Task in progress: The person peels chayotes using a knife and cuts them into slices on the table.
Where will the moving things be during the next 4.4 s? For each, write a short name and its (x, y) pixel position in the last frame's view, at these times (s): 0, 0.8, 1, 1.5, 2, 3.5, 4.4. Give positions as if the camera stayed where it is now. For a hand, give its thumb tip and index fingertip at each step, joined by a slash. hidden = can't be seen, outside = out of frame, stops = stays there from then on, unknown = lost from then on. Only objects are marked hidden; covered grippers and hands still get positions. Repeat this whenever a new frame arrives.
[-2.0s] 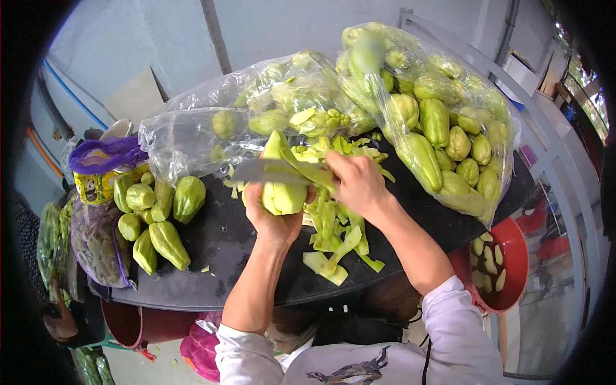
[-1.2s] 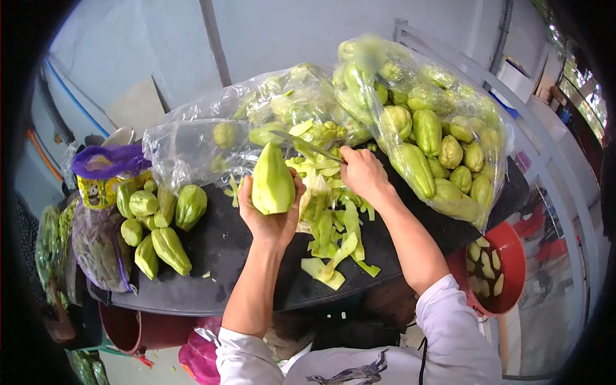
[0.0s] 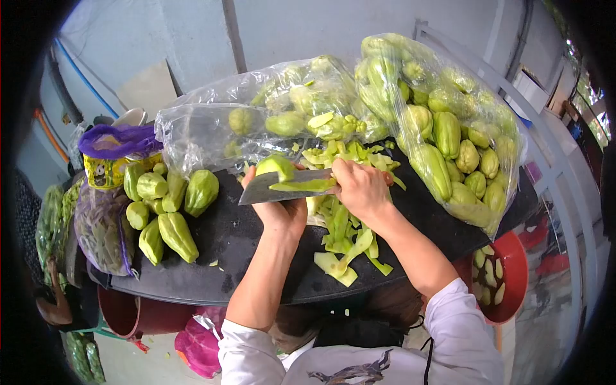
partly peeled chayote: (275, 168) (297, 177) (296, 178) (304, 180) (288, 173) (287, 174) (307, 178)
large knife with orange handle: (293, 186) (304, 180) (307, 174) (318, 154) (334, 147) (306, 173) (321, 156)
left hand: (251, 168)/(277, 159) (266, 168)/(298, 155) (268, 169)/(298, 154) (275, 167)/(307, 156) (262, 163)/(295, 148) (258, 165)/(286, 151) (280, 168)/(306, 154)
right hand: (332, 179)/(339, 173) (348, 180)/(353, 172) (349, 178)/(355, 170) (358, 164)/(360, 160) (368, 167)/(368, 154) (339, 172)/(349, 168) (354, 165)/(361, 161)

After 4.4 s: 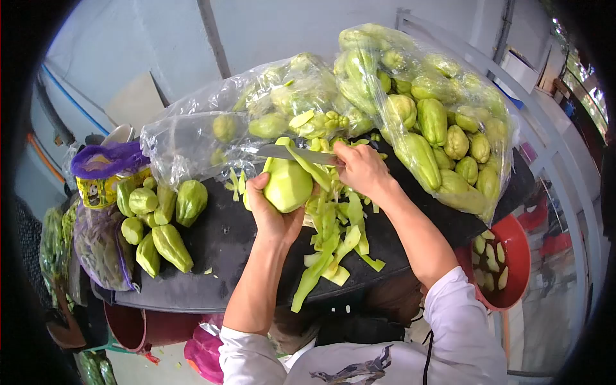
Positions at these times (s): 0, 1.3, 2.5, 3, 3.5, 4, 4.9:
partly peeled chayote: (287, 180) (271, 170) (284, 181) (283, 181) (296, 186) (274, 175) (267, 177)
large knife with orange handle: (302, 156) (266, 203) (299, 161) (297, 174) (296, 165) (313, 135) (281, 179)
left hand: (258, 173)/(285, 156) (245, 167)/(274, 157) (260, 169)/(286, 158) (255, 172)/(283, 160) (275, 175)/(299, 166) (245, 163)/(277, 155) (242, 168)/(261, 159)
right hand: (336, 162)/(343, 158) (305, 181)/(313, 178) (338, 161)/(344, 156) (333, 168)/(342, 165) (333, 164)/(337, 159) (350, 154)/(352, 148) (320, 167)/(329, 164)

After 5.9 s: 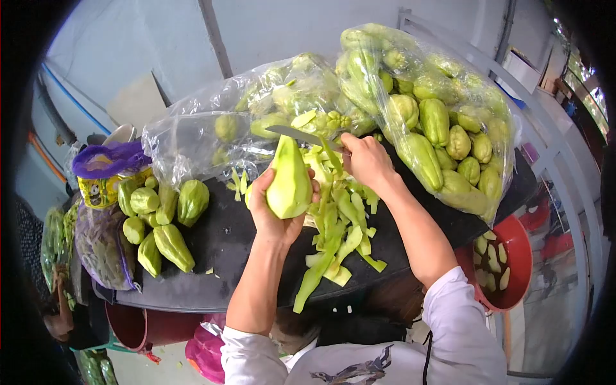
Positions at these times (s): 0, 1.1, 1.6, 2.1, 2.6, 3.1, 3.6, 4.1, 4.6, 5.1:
partly peeled chayote: (289, 181) (275, 168) (280, 180) (281, 181) (264, 169) (278, 165) (280, 182) (284, 183) (267, 181) (274, 170)
large knife with orange handle: (307, 138) (286, 188) (293, 178) (310, 143) (272, 198) (285, 191) (285, 174) (302, 150) (295, 160) (274, 199)
left hand: (266, 169)/(299, 158) (248, 170)/(272, 162) (251, 172)/(282, 164) (255, 168)/(289, 160) (237, 169)/(264, 160) (251, 168)/(275, 159) (252, 172)/(280, 161) (254, 170)/(286, 159) (236, 170)/(267, 157) (249, 173)/(280, 156)
right hand: (345, 153)/(347, 149) (326, 173)/(337, 170) (329, 172)/(340, 168) (345, 155)/(349, 152) (313, 179)/(323, 177) (323, 176)/(334, 171) (321, 167)/(331, 164) (338, 158)/(339, 153) (334, 166)/(339, 161) (313, 178)/(323, 176)

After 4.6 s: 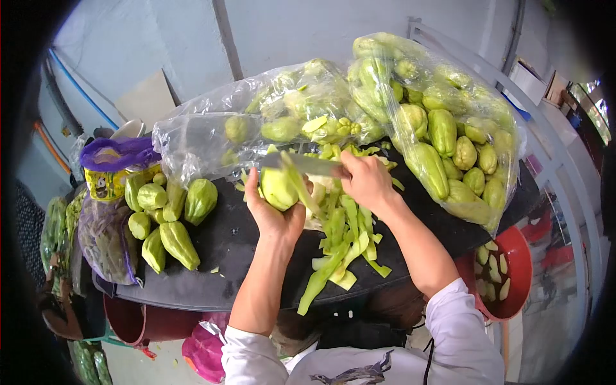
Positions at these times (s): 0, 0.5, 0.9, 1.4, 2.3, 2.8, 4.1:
partly peeled chayote: (279, 184) (286, 173) (290, 171) (293, 187) (288, 179) (294, 185) (297, 169)
large knife with orange handle: (306, 165) (285, 202) (290, 201) (308, 166) (325, 142) (314, 159) (293, 199)
left hand: (248, 171)/(280, 160) (263, 174)/(293, 160) (266, 172)/(294, 158) (268, 175)/(302, 158) (265, 166)/(289, 160) (277, 167)/(298, 163) (266, 169)/(298, 162)
right hand: (344, 172)/(350, 167) (324, 183)/(334, 181) (327, 186)/(337, 182) (340, 169)/(351, 168) (356, 164)/(357, 159) (350, 171)/(353, 164) (333, 192)/(342, 186)

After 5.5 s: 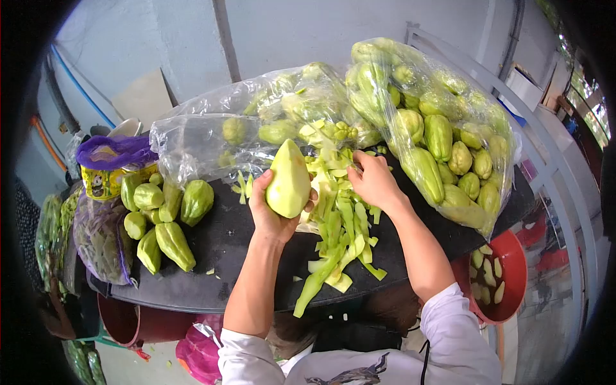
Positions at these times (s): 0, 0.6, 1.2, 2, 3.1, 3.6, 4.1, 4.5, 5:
partly peeled chayote: (288, 180) (293, 174) (288, 188) (292, 182) (303, 189) (307, 200) (287, 188) (280, 187) (278, 167)
large knife with orange handle: (329, 146) (287, 209) (308, 172) (334, 146) (328, 136) (305, 154) (319, 145) (323, 135) (313, 137)
left hand: (265, 169)/(298, 162) (265, 171)/(292, 163) (266, 175)/(298, 166) (270, 170)/(304, 164) (315, 209)/(308, 172) (316, 221)/(317, 188) (287, 191)/(297, 162) (258, 170)/(278, 164) (265, 165)/(274, 158)
right hand: (353, 169)/(355, 165) (320, 197)/(330, 190) (338, 175)/(348, 173) (356, 165)/(358, 161) (335, 174)/(345, 180) (321, 212)/(332, 197) (335, 168)/(339, 182) (331, 177)/(338, 172) (317, 183)/(324, 171)

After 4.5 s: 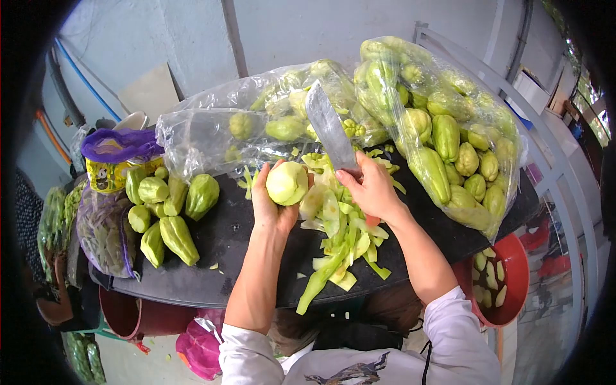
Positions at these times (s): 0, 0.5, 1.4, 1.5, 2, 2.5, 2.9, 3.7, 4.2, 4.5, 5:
partly peeled chayote: (287, 183) (285, 163) (310, 177) (309, 178) (309, 179) (309, 176) (311, 176) (314, 180) stops
large knife with orange handle: (331, 132) (321, 133) (339, 133) (336, 136) (325, 139) (314, 131) (297, 134) (298, 132) (293, 134) (292, 133) (286, 142)
left hand: (265, 165)/(285, 160) (272, 161)/(281, 154) (325, 202)/(302, 151) (326, 202)/(303, 152) (327, 196)/(300, 152) (329, 191)/(301, 153) (331, 191)/(307, 155) (307, 183)/(299, 155) (303, 185)/(295, 156) (295, 184)/(291, 156) (305, 198)/(308, 150)
right hand: (338, 174)/(346, 169) (324, 180)/(332, 168) (323, 205)/(347, 158) (325, 205)/(348, 159) (326, 203)/(350, 175) (317, 201)/(334, 179) (314, 205)/(325, 182) (304, 221)/(318, 190) (298, 227)/(312, 187) (300, 226)/(314, 183) (303, 228)/(327, 189)

